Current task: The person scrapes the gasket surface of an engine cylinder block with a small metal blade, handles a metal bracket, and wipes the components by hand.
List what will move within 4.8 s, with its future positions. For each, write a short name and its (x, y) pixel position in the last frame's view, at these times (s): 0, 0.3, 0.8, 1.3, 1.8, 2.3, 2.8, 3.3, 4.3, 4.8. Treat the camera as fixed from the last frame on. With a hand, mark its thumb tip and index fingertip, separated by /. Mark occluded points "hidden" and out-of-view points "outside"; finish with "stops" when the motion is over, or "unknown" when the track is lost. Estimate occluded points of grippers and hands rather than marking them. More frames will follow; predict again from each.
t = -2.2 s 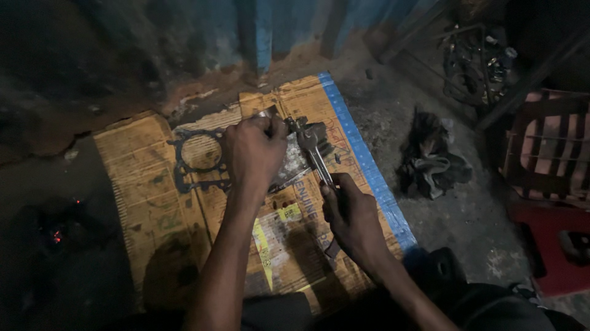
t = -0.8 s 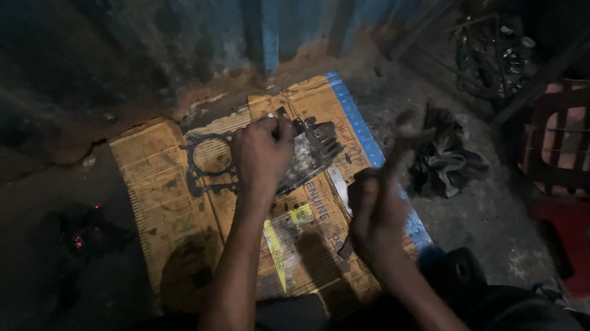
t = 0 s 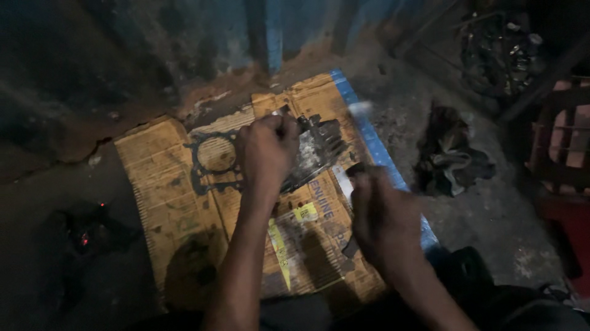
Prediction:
silver open-end wrench: (367, 152) (356, 155) (339, 159) (348, 168) (397, 134) (357, 148) (340, 159) (377, 157) (331, 160) (349, 148)
right hand: (356, 184)/(352, 184) (370, 175)/(358, 175) (341, 176)/(339, 184) (348, 165)/(341, 187) (379, 162)/(363, 157) (355, 164)/(353, 184) (342, 173)/(343, 190) (373, 165)/(351, 189) (340, 174)/(333, 183) (350, 171)/(345, 181)

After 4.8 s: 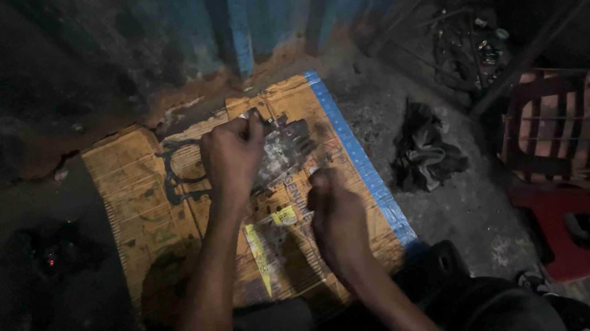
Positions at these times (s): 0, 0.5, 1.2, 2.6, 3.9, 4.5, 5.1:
silver open-end wrench: (318, 151) (336, 137) (306, 159) (301, 160) (342, 140) (339, 143) (329, 144)
right hand: (319, 174)/(316, 183) (334, 166)/(323, 170) (310, 174)/(311, 182) (306, 173)/(314, 189) (335, 163)/(352, 128) (335, 165)/(346, 136) (329, 167)/(327, 150)

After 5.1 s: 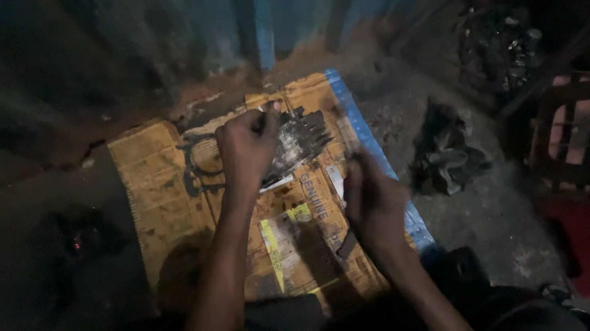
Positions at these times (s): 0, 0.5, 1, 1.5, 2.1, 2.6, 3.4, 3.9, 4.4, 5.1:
silver open-end wrench: (350, 143) (372, 130) (330, 156) (351, 150) (373, 134) (393, 119) (330, 150) (321, 155) (351, 128) (324, 143)
left hand: (275, 107)/(267, 134) (269, 108)/(267, 118) (271, 104)/(267, 116) (268, 111)/(265, 126) (269, 106)/(266, 118) (269, 109)/(265, 124) (267, 107)/(268, 123) (268, 110)/(265, 127) (271, 114)/(268, 128) (272, 118)/(270, 131)
right hand: (349, 165)/(348, 148) (364, 155)/(362, 142) (339, 169)/(340, 180) (336, 167)/(353, 185) (344, 175)/(342, 176) (387, 144)/(374, 149) (334, 168)/(329, 175) (332, 170)/(337, 184) (351, 156)/(340, 144) (337, 186)/(336, 149)

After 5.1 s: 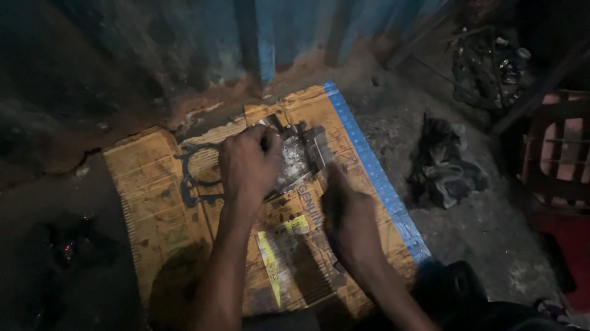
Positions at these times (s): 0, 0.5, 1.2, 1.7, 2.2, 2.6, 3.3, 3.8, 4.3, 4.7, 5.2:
silver open-end wrench: (324, 156) (360, 145) (312, 165) (388, 122) (341, 157) (353, 138) (356, 143) (293, 179) (292, 176) (279, 183) (289, 177)
left hand: (273, 130)/(270, 143) (273, 129)/(271, 141) (272, 131)/(268, 142) (271, 132)/(270, 141) (273, 127)/(270, 142) (273, 128)/(270, 137) (230, 121)/(265, 136) (218, 127)/(268, 138) stops
right hand: (337, 199)/(336, 162) (357, 173)/(364, 146) (319, 193)/(321, 170) (377, 155)/(379, 135) (362, 167)/(356, 155) (362, 158)/(360, 151) (343, 170)/(330, 184) (302, 194)/(299, 212) (303, 191)/(294, 205) (291, 196)/(290, 201) (305, 195)/(303, 189)

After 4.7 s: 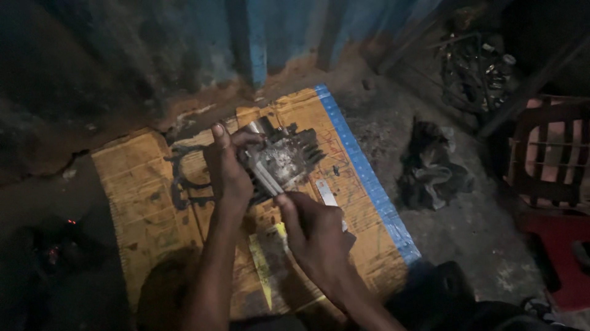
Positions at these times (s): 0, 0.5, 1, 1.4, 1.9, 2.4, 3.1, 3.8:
silver open-end wrench: (271, 183) (282, 175) (300, 165) (282, 174) (282, 174) (288, 172) (346, 206) (332, 203)
finned engine cylinder block: (277, 159) (279, 158) (280, 158) (276, 159) (277, 157) (281, 158) (289, 166) (286, 167)
flat metal scraper blade: (328, 198) (328, 198) (328, 198) (328, 198) (328, 198) (328, 198) (328, 198) (348, 201)
left hand: (210, 127)/(261, 140) (211, 131)/(264, 147) (216, 129)/(260, 140) (211, 125)/(260, 140) (214, 125)/(261, 143) (221, 128)/(258, 143) (287, 137)/(273, 144) (275, 133)/(268, 155)
right hand: (282, 196)/(282, 202) (297, 195)/(294, 189) (298, 192)/(296, 186) (293, 195)/(293, 178) (289, 198)/(292, 177) (289, 192)/(287, 174) (355, 199)/(362, 200) (363, 211)/(363, 214)

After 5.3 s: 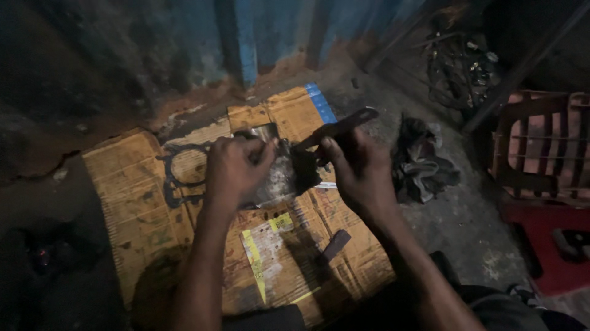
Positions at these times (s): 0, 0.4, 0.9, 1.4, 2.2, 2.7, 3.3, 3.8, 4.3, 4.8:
flat metal scraper blade: (336, 130) (313, 145) (401, 114) (322, 145) (307, 152) (306, 152) (304, 155) (307, 151) (313, 153) (315, 147)
left hand: (272, 146)/(264, 160) (270, 140)/(262, 156) (270, 135)/(261, 144) (269, 137)/(263, 151) (268, 141)/(263, 149) (266, 135)/(261, 149) (263, 133)/(260, 149) (265, 133)/(260, 150) (265, 131)/(261, 151) (263, 135)/(260, 150)
right hand: (323, 147)/(323, 144) (313, 160)/(310, 155) (378, 119)/(376, 124) (320, 159)/(326, 155) (302, 172)/(298, 166) (303, 175)/(301, 169) (315, 183)/(310, 170) (304, 174)/(302, 168) (298, 172)/(303, 172) (296, 171)/(302, 169)

